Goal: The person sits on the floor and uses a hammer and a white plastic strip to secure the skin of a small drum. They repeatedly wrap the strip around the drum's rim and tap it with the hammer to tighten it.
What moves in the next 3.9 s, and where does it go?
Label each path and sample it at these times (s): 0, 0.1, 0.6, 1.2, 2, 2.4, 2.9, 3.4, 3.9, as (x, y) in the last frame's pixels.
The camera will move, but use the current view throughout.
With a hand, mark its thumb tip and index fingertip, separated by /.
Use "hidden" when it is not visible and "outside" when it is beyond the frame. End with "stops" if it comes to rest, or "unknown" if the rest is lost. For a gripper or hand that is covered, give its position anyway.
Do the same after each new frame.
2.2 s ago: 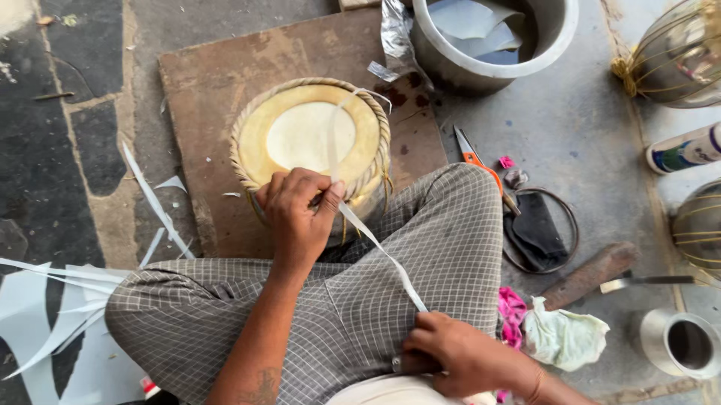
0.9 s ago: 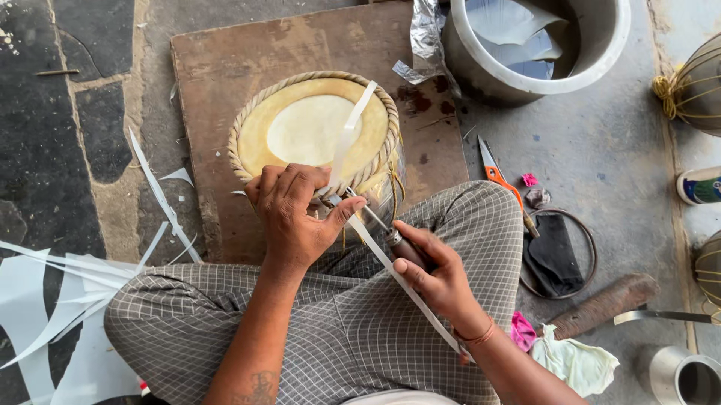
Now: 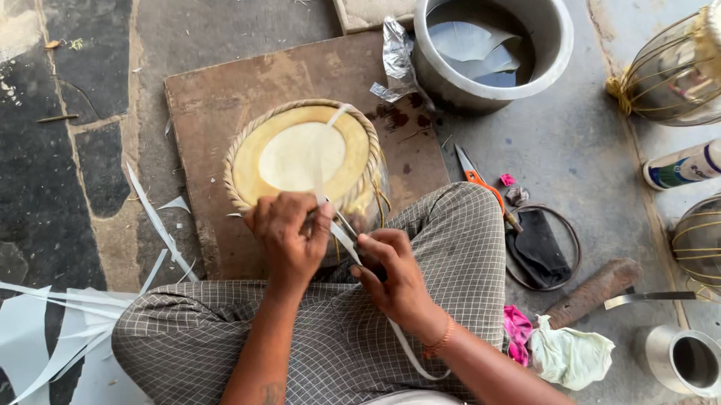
small drum with braided rim: (304, 163) (314, 172) (311, 179) (317, 176) (311, 174) (312, 173) (309, 172) stops
awl with wooden handle: (363, 250) (381, 269) (383, 274) (383, 274) (383, 274) (383, 274) (373, 279) stops
long white plastic strip: (344, 239) (358, 248) (378, 253) (355, 244) (334, 234) (336, 227) (327, 216) stops
left hand: (335, 205)/(321, 206) (346, 219)/(336, 216) (343, 221)/(338, 217) (345, 223)/(328, 209) (358, 243)/(355, 220) (360, 238)/(355, 224) (341, 217)/(335, 215) (334, 211)/(322, 222) (347, 217)/(339, 214)
right hand: (358, 264)/(364, 235) (381, 247)/(382, 225) (425, 299)/(411, 304) (381, 213)/(377, 214) (376, 239)/(376, 230) (362, 236)/(361, 221) (360, 280)/(366, 254) (357, 283)/(364, 256) (353, 280)/(372, 259)

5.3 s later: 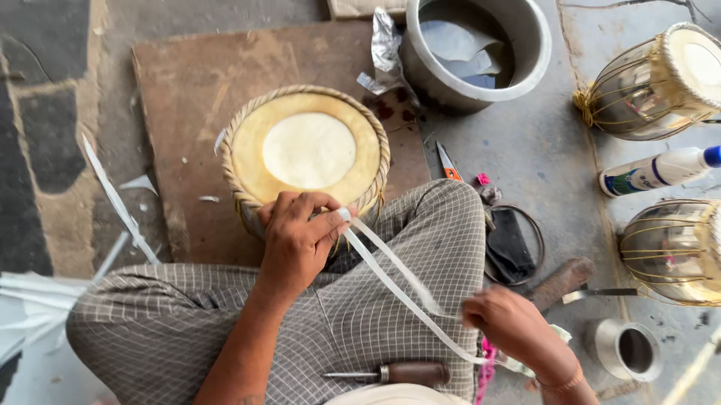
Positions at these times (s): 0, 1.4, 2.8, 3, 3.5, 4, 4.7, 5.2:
awl with wooden handle: (394, 373) (394, 373) (431, 256) (435, 149) (337, 160) (318, 184) (330, 186) (330, 186)
long white plastic strip: (389, 268) (359, 246) (357, 303) (357, 303) (357, 303) (357, 303) (351, 278) (355, 266)
left hand: (349, 226)/(353, 214) (346, 237)/(339, 225) (323, 214)/(322, 213) (325, 209)/(322, 202) (322, 211)/(318, 202) (304, 204)/(300, 196) (316, 255)/(311, 224) (327, 251)/(316, 224)
right hand: (468, 318)/(477, 321) (358, 255)/(365, 246) (446, 255)/(434, 216) (451, 131)/(454, 101) (330, 148)/(345, 116) (295, 175)/(299, 151) (337, 272)/(337, 270) (355, 270)/(357, 275)

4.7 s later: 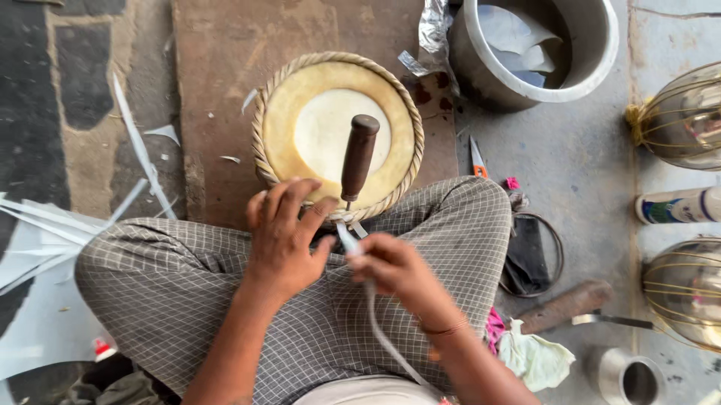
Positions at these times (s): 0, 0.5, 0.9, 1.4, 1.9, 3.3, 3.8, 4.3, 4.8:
long white plastic strip: (363, 264) (368, 252) (374, 246) (374, 244) (335, 256) (321, 336) (333, 326) (298, 333) (262, 330)
left hand: (330, 236)/(330, 202) (342, 233)/(335, 203) (338, 234)/(338, 203) (325, 226)/(335, 207) (347, 267)/(341, 266) (314, 296)/(333, 283) (365, 313)/(366, 294) (365, 297)/(367, 274) (339, 277)/(343, 270)
right hand: (350, 257)/(350, 255) (368, 257)/(369, 262) (376, 247)/(378, 249) (337, 265)/(338, 257) (338, 318)/(328, 316) (410, 340)/(399, 330) (372, 312)/(369, 303) (371, 285)/(370, 263) (357, 264)/(358, 230)

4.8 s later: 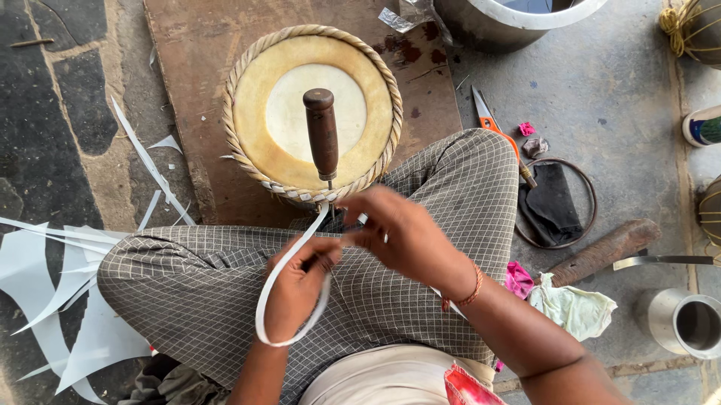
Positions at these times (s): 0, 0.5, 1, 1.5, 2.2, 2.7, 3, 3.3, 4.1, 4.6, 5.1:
awl with wooden handle: (323, 138) (302, 112) (302, 113) (326, 144) outside (413, 325) stops
long white plastic strip: (265, 315) (331, 296) (318, 299) (324, 291) (344, 251) (342, 245) (344, 220) (369, 125) (378, 91) (351, 126) (322, 181)
left hand: (338, 255)/(342, 248) (318, 230)/(316, 221) (320, 230)/(320, 225) (326, 225)/(317, 213) (333, 201)/(354, 188) (334, 194)/(315, 162) (330, 198)/(317, 166) (334, 198)/(321, 170) (342, 195)/(325, 166) (344, 194)/(334, 179) (342, 195)/(324, 172)
right hand: (347, 240)/(340, 205) (283, 109)/(282, 86) (288, 113)/(286, 96) (307, 98)/(310, 103) outside (392, 309)/(359, 297) (356, 184)/(360, 162) outside (369, 121)/(369, 117) (350, 157)/(345, 157) (398, 262)/(389, 260)

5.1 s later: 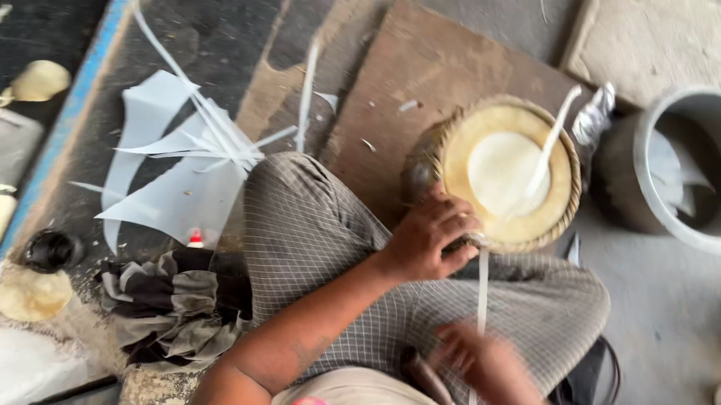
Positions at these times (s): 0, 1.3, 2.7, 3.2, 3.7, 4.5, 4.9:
small drum with braided rim: (501, 174) (513, 161) (507, 171) stops
awl with wooden handle: (428, 380) (558, 176) (523, 179) stops
long white plastic strip: (496, 231) (496, 231) (471, 280) (435, 317) (474, 312) (436, 321) (432, 291)
left hand: (474, 250)/(474, 223) (503, 222)/(492, 216) (471, 244)/(478, 209) (444, 254)/(441, 264) (483, 334)/(495, 317) (459, 330)/(459, 323) (424, 265)/(430, 258)
right hand: (457, 331)/(443, 321) (553, 155)/(554, 155) (464, 298)/(460, 289) (453, 341)/(446, 344) (477, 317)/(481, 308) (489, 306)/(484, 301) (432, 302)/(437, 312)

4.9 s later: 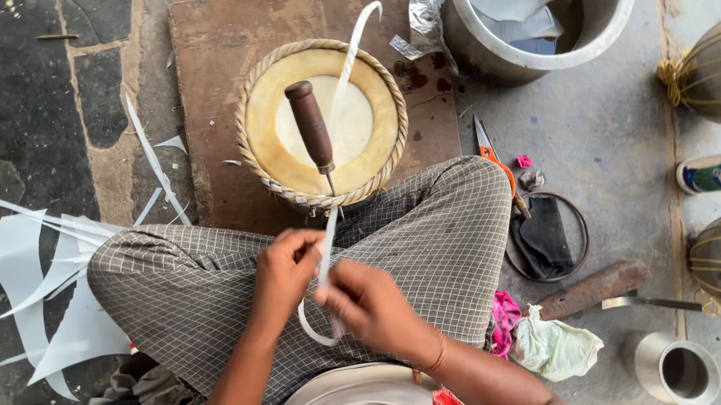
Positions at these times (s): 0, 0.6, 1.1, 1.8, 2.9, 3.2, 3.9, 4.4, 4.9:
awl with wooden handle: (313, 133) (313, 133) (313, 133) (352, 51) (395, 350) (395, 350) (395, 350) (395, 350) (378, 289)
long white plastic strip: (324, 276) (319, 273) (369, 276) (350, 244) (384, 120) (333, 125) (358, 139) (340, 94) (340, 94)
left hand: (322, 250)/(325, 240) (340, 225)/(334, 222) (341, 211)/(315, 212) (342, 199)/(357, 188) (340, 209)/(328, 186) (333, 213)/(326, 189) (344, 209)/(334, 192) (355, 217)/(344, 193) (356, 216)/(351, 191)
right hand: (319, 290)/(337, 293) (311, 311)/(322, 310) (338, 179)/(354, 161) outside (444, 44)/(437, 42) (346, 160)/(344, 132) (344, 182)/(349, 174) (408, 142)/(411, 143) (389, 316)/(371, 284)

